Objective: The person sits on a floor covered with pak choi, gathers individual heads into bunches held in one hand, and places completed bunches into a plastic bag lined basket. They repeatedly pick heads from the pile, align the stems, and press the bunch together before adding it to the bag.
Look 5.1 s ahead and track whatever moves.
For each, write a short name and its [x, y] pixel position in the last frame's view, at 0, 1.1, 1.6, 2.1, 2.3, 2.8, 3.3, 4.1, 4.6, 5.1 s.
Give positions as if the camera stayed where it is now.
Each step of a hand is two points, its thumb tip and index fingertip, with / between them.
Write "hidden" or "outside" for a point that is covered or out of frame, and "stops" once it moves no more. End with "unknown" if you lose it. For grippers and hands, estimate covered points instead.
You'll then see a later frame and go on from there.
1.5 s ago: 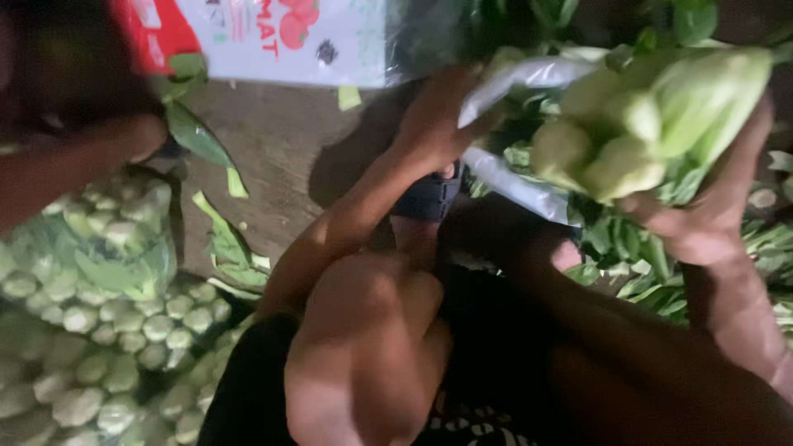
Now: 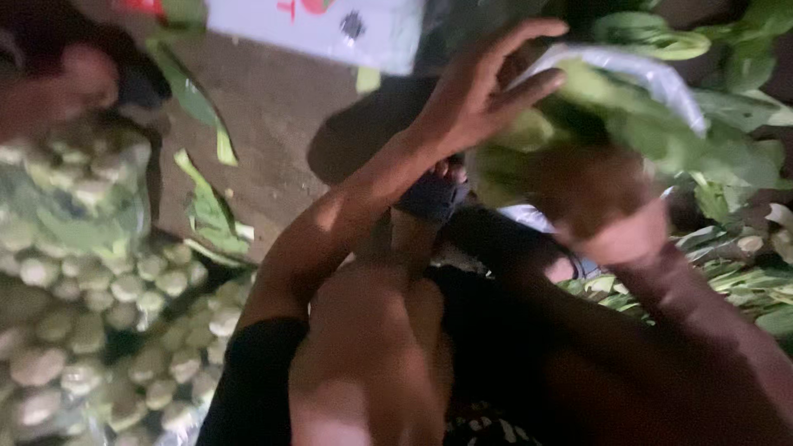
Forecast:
clear plastic bag: [589, 136] [567, 140] [553, 151] [546, 152] [549, 149] [562, 155] [552, 148] [574, 165] [553, 173] [574, 172]
bunch of pak choi: [607, 130] [572, 107] [580, 115] [548, 136] [544, 129] [624, 134] [572, 130] [576, 160] [547, 159] [541, 159]
left hand: [544, 92]/[550, 50] [488, 135]/[492, 96] [559, 63]/[577, 51] [553, 80]/[567, 62] [549, 81]/[565, 62] [532, 83]/[548, 62] [471, 120]/[468, 87] [517, 158]/[570, 136] [505, 184]/[564, 136] [552, 188]/[618, 149]
right hand: [549, 189]/[536, 159] [529, 130]/[531, 113] [573, 103]/[590, 81] [544, 121]/[538, 114] [567, 122]/[554, 112] [509, 113]/[510, 88] [482, 185]/[474, 151] [660, 176]/[673, 173] [623, 240]/[628, 230] unknown

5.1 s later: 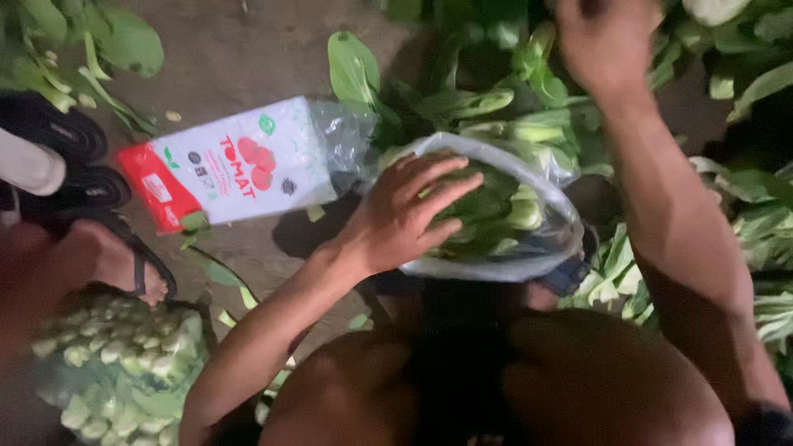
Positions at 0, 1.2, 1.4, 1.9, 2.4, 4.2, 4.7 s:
bunch of pak choi: hidden [311, 166] [327, 174] [297, 171] [360, 153] [336, 174] [331, 162]
left hand: [462, 221]/[479, 174] [328, 158]/[318, 114] [349, 181]/[333, 122] [316, 169]/[304, 124] [392, 179]/[354, 129] [372, 200]/[343, 139] [393, 170]/[345, 116]

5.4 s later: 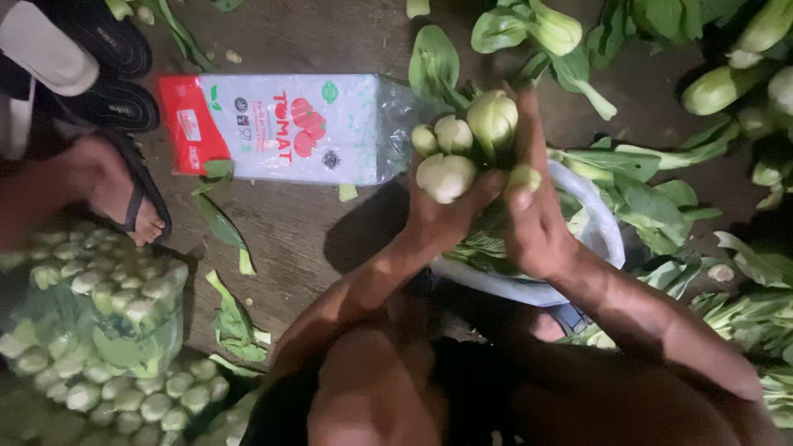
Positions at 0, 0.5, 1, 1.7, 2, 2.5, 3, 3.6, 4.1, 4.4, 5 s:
bunch of pak choi: [468, 149] [422, 160] [417, 161] [433, 153] [426, 175] [472, 194] [427, 173] [451, 204] [431, 193] [423, 187] [514, 194]
left hand: [502, 178]/[482, 143] [458, 182]/[447, 137] [463, 188]/[451, 153] [478, 196]/[478, 161] [471, 211]/[468, 173] [486, 225]/[487, 187] [432, 197]/[429, 158] [475, 245]/[480, 201] [446, 218]/[446, 179] [442, 217]/[442, 174] [498, 247]/[506, 194]
right hand: [521, 184]/[534, 93] [516, 84]/[532, 21] [568, 19]/[591, 12] [519, 218]/[553, 126] [549, 228]/[619, 105] [546, 256]/[519, 124] outside [527, 236]/[543, 162] [705, 120]/[735, 73] [730, 102]/[787, 54] [517, 245]/[615, 137]

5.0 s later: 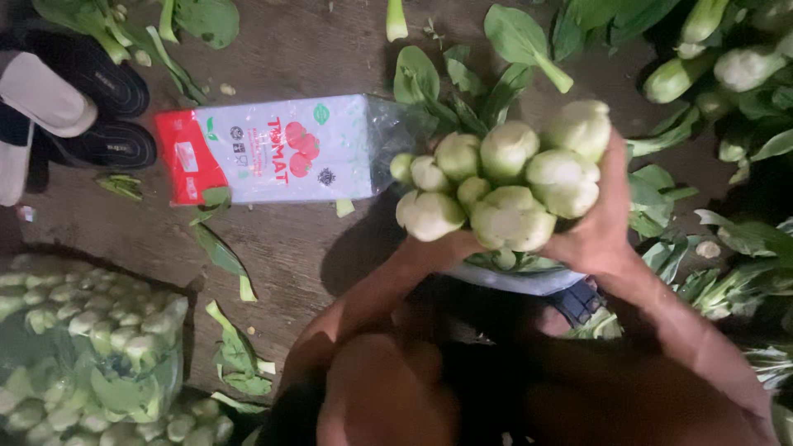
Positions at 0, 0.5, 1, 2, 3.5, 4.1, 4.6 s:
clear plastic bag: [518, 270] [518, 270] [540, 256] [520, 250] [528, 245] [535, 238] [564, 245]
bunch of pak choi: [502, 183] [491, 205] [447, 181] [538, 274] [545, 259] [533, 232] [554, 265]
left hand: [493, 235]/[494, 187] [496, 251]/[497, 200] [465, 235]/[465, 177] [517, 302]/[534, 251] [570, 294]/[585, 247] [547, 299]/[586, 272] [569, 228]/[576, 224]
right hand: [511, 229]/[585, 118] [537, 266]/[555, 148] [565, 245]/[573, 207] [596, 263]/[589, 275] [609, 275]/[592, 283] [589, 282]/[586, 282] [627, 215]/[619, 209]

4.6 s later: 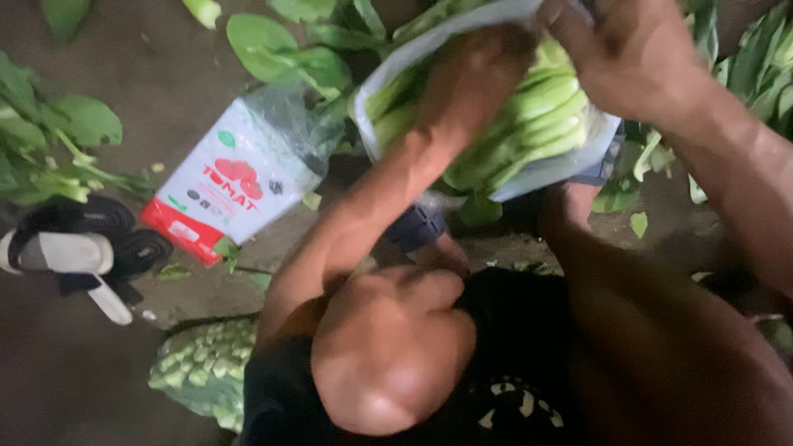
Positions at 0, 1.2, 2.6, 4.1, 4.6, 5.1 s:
clear plastic bag: [486, 105] [489, 110] [497, 108] [429, 129] stops
bunch of pak choi: [520, 118] [497, 97] [474, 140] stops
bunch of pak choi: hidden hidden hidden outside [671, 7] outside
left hand: [521, 57]/[532, 43] [589, 135]/[577, 51] [380, 140]/[371, 138] outside [738, 7]/outside outside
right hand: [549, 7]/[540, 2] [589, 129]/[574, 141] [618, 49]/[622, 57] unknown

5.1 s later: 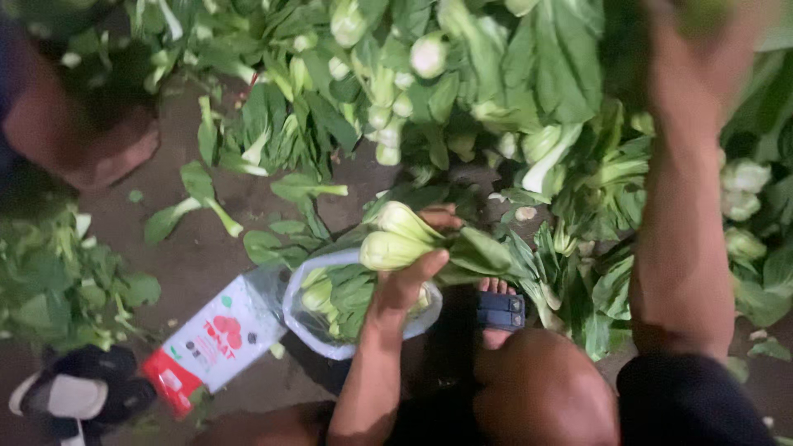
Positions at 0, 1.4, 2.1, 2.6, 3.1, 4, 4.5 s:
bunch of pak choi: [415, 242] [386, 230] [404, 233] [412, 239] [380, 237] [416, 246] [419, 243]
left hand: [445, 257]/[444, 217] [429, 258]/[407, 207] [419, 257]/[404, 212] [449, 258]/[433, 225] [411, 255]/[388, 219] [431, 266]/[417, 229] [447, 271]/[432, 233]
right hand: [656, 20]/outside [512, 34]/[518, 16] [513, 187]/[529, 139] [452, 265]/[430, 183] [474, 56]/[498, 39] [477, 255]/[485, 207] [470, 239]/[453, 155]

